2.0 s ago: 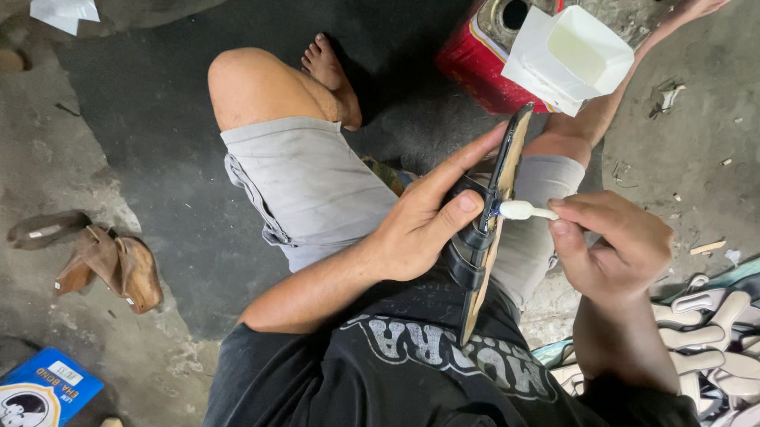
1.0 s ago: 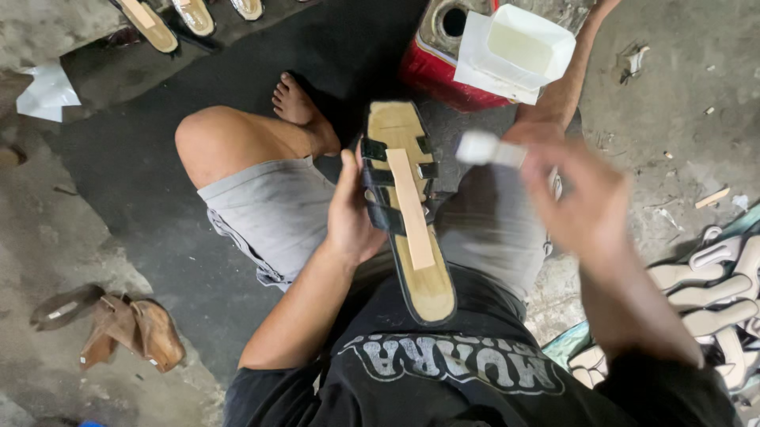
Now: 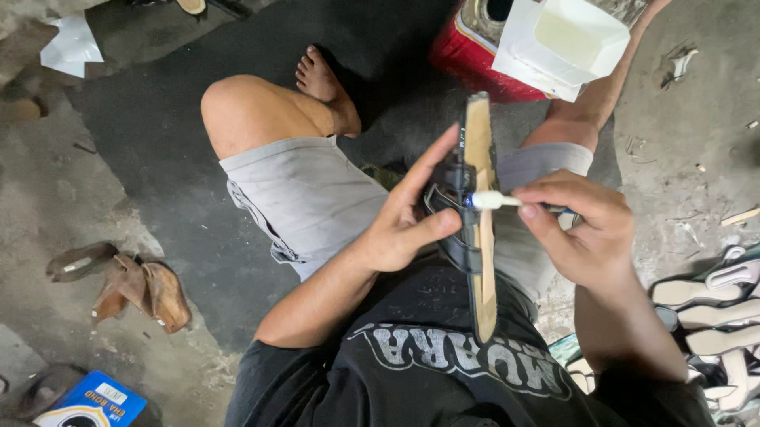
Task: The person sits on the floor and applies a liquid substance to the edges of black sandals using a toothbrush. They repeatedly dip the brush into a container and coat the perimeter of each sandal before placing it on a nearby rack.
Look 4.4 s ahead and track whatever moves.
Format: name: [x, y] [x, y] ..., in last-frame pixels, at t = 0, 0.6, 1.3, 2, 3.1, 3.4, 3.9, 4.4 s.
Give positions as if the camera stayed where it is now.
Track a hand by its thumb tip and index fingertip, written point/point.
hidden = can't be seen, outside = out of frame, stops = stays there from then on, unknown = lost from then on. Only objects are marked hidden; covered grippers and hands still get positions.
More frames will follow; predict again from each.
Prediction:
white toothbrush with blue bristles: [517, 202] [521, 221] [508, 261] [629, 78] [515, 220] [519, 211] [524, 225] [524, 239]
black sandal with cut-out straps: [477, 216] [475, 222] [457, 206] [446, 266] [465, 203] [472, 207] [473, 209] [452, 188]
left hand: [460, 221]/[451, 136] [459, 209]/[451, 135] [423, 197]/[425, 122] [408, 277]/[441, 183] [458, 225]/[427, 123] [466, 234]/[439, 133] [467, 238]/[442, 133] [456, 217]/[410, 126]
right hand: [524, 206]/[524, 193] [536, 219]/[537, 209] [519, 253]/[516, 241] [625, 92]/[624, 84] [524, 222]/[527, 211] [531, 215]/[536, 206] [541, 228]/[540, 215] [541, 242]/[543, 231]

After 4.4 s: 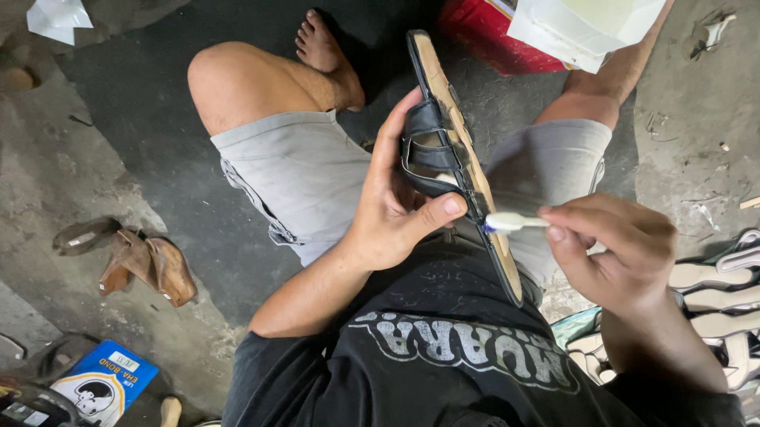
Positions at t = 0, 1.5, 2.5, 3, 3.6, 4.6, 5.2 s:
white toothbrush with blue bristles: [534, 222] [641, 54] [519, 210] [511, 218] [530, 209] [572, 136] [545, 165]
black sandal with cut-out straps: [458, 168] [471, 120] [470, 163] [466, 150] [479, 162] [482, 207] [475, 204]
left hand: [462, 200]/[413, 99] [475, 174]/[439, 94] [462, 174]/[450, 172] [457, 165]/[450, 159] [469, 184]/[459, 136] [462, 231]/[489, 145] [460, 222]/[478, 130]
right hand: [553, 226]/[556, 214] [645, 76]/[673, 51] [530, 220]/[523, 195] [516, 223]/[522, 206] [529, 216]/[537, 199] [577, 135]/[592, 130] [555, 158]/[566, 151]

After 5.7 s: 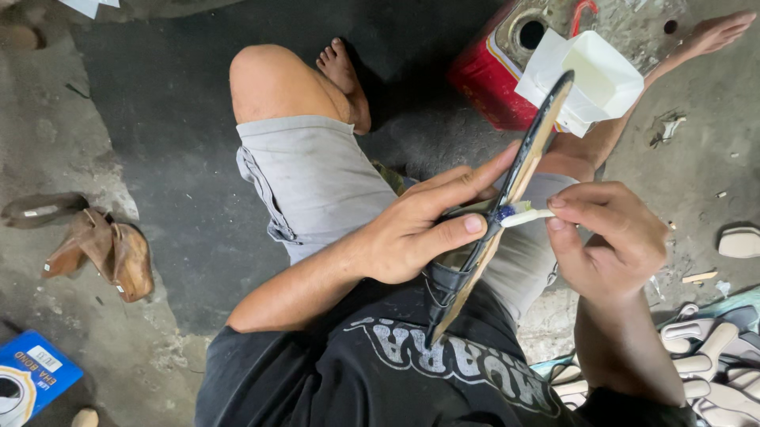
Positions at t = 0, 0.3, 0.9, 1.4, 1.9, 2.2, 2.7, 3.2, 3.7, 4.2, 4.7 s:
white toothbrush with blue bristles: [545, 213] [534, 232] [541, 223] [529, 247] [601, 127] [622, 73] [590, 175] [528, 243] [533, 255] [531, 248] [528, 269]
black sandal with cut-out straps: [496, 213] [498, 202] [502, 188] [499, 179] [478, 198] [482, 187] [487, 149] [507, 158] [505, 158] [500, 157] [499, 158]
left hand: [483, 226]/[506, 146] [478, 214]/[491, 141] [483, 215]/[487, 137] [485, 217]/[483, 133] [446, 177]/[479, 138] [430, 175]/[454, 145] [462, 208]/[454, 128] [483, 233]/[480, 146] [484, 230]/[479, 144] [483, 226]/[476, 141] [478, 216]/[469, 137]
right hand: [552, 209]/[563, 203] [540, 222]/[552, 215] [547, 224]/[555, 215] [538, 244]/[547, 235] [607, 143]/[614, 127] [622, 74]/[618, 66] [600, 185]/[600, 171] [534, 243]/[539, 234] [540, 251]/[547, 242] [538, 248]/[546, 238] [536, 263]/[542, 251]

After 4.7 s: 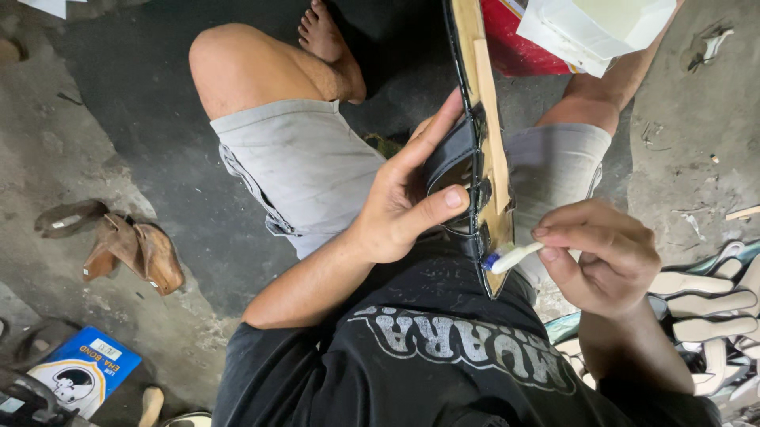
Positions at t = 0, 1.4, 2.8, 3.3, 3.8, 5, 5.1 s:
white toothbrush with blue bristles: [531, 248] outside [558, 58] [559, 130] [527, 108] [661, 60] [707, 6]
black sandal with cut-out straps: [482, 136] [450, 88] outside outside stops
left hand: [467, 201]/[454, 108] [369, 180]/[339, 137] outside unknown
right hand: [540, 240]/[545, 228] [497, 86]/[519, 43] [521, 69]/[540, 75] [502, 103]/[512, 119] [486, 111]/[482, 115] [649, 90]/[674, 66] [704, 26]/[716, 13]

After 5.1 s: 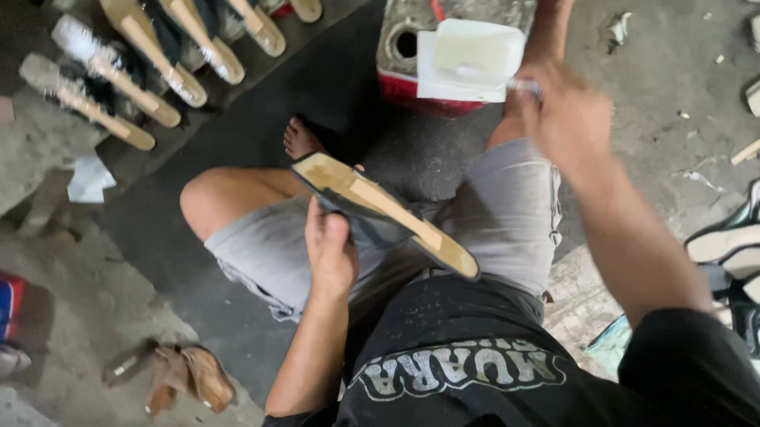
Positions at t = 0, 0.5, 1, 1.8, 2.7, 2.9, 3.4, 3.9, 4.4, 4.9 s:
white toothbrush with blue bristles: [518, 84] [530, 47] [474, 188] [476, 194] [479, 178] [478, 201] [472, 201] [476, 181] [472, 185] [462, 186]
black sandal with wide strap: [382, 215] [386, 195] [415, 160] [413, 165] [433, 191] [426, 190] [418, 186] [438, 217] [435, 237] [425, 230]
left hand: [335, 220]/[339, 179] [395, 230]/[352, 174] [439, 218]/[406, 201] [439, 220]/[404, 195] [446, 242]/[416, 190] [442, 239]/[404, 182] [442, 238]/[389, 163] [438, 257]/[411, 166] [423, 251]/[410, 160] [394, 225]/[403, 156]
right hand: [524, 96]/[526, 87] [551, 54]/[541, 48] [487, 200]/[482, 185] [482, 199]/[481, 188] [490, 188]/[491, 177] [482, 203]/[483, 192] [478, 202]/[478, 190] [479, 182]/[483, 175] [479, 181]/[478, 171] [477, 175]/[476, 169]

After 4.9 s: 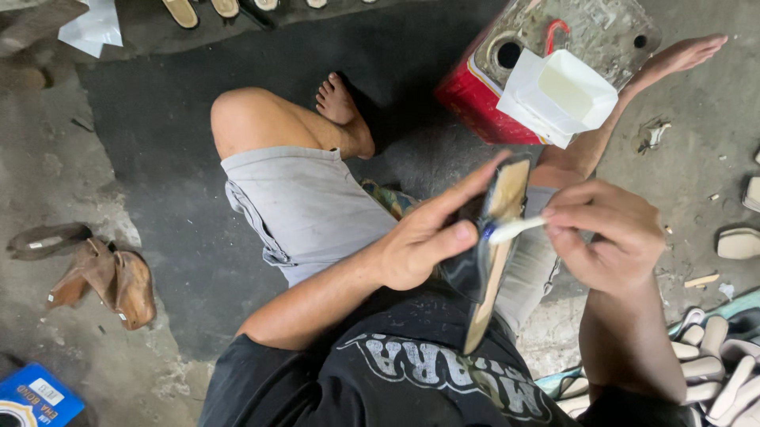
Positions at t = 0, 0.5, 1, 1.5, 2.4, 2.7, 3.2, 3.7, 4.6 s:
white toothbrush with blue bristles: [532, 222] [524, 198] [622, 123] [623, 118] [509, 248] [527, 194] [534, 184] [507, 238] [517, 236]
black sandal with wide strap: [493, 251] [466, 248] [447, 277] [441, 207] [471, 209] [479, 244] [474, 252] [464, 210] [446, 183]
left hand: [471, 235]/[491, 170] [423, 178]/[455, 134] [420, 276]/[439, 210] [433, 208]/[402, 142] [461, 218]/[431, 131] [469, 254]/[470, 158] [468, 261]/[471, 163] [458, 222]/[428, 134] [456, 208]/[401, 125]
right hand: [551, 217]/[556, 212] [535, 209]/[533, 200] [616, 125]/[617, 118] [630, 121]/[634, 118] [519, 244]/[520, 237] [532, 196]/[533, 185] [540, 184]/[543, 178] [512, 238]/[515, 230] [527, 238]/[528, 227]

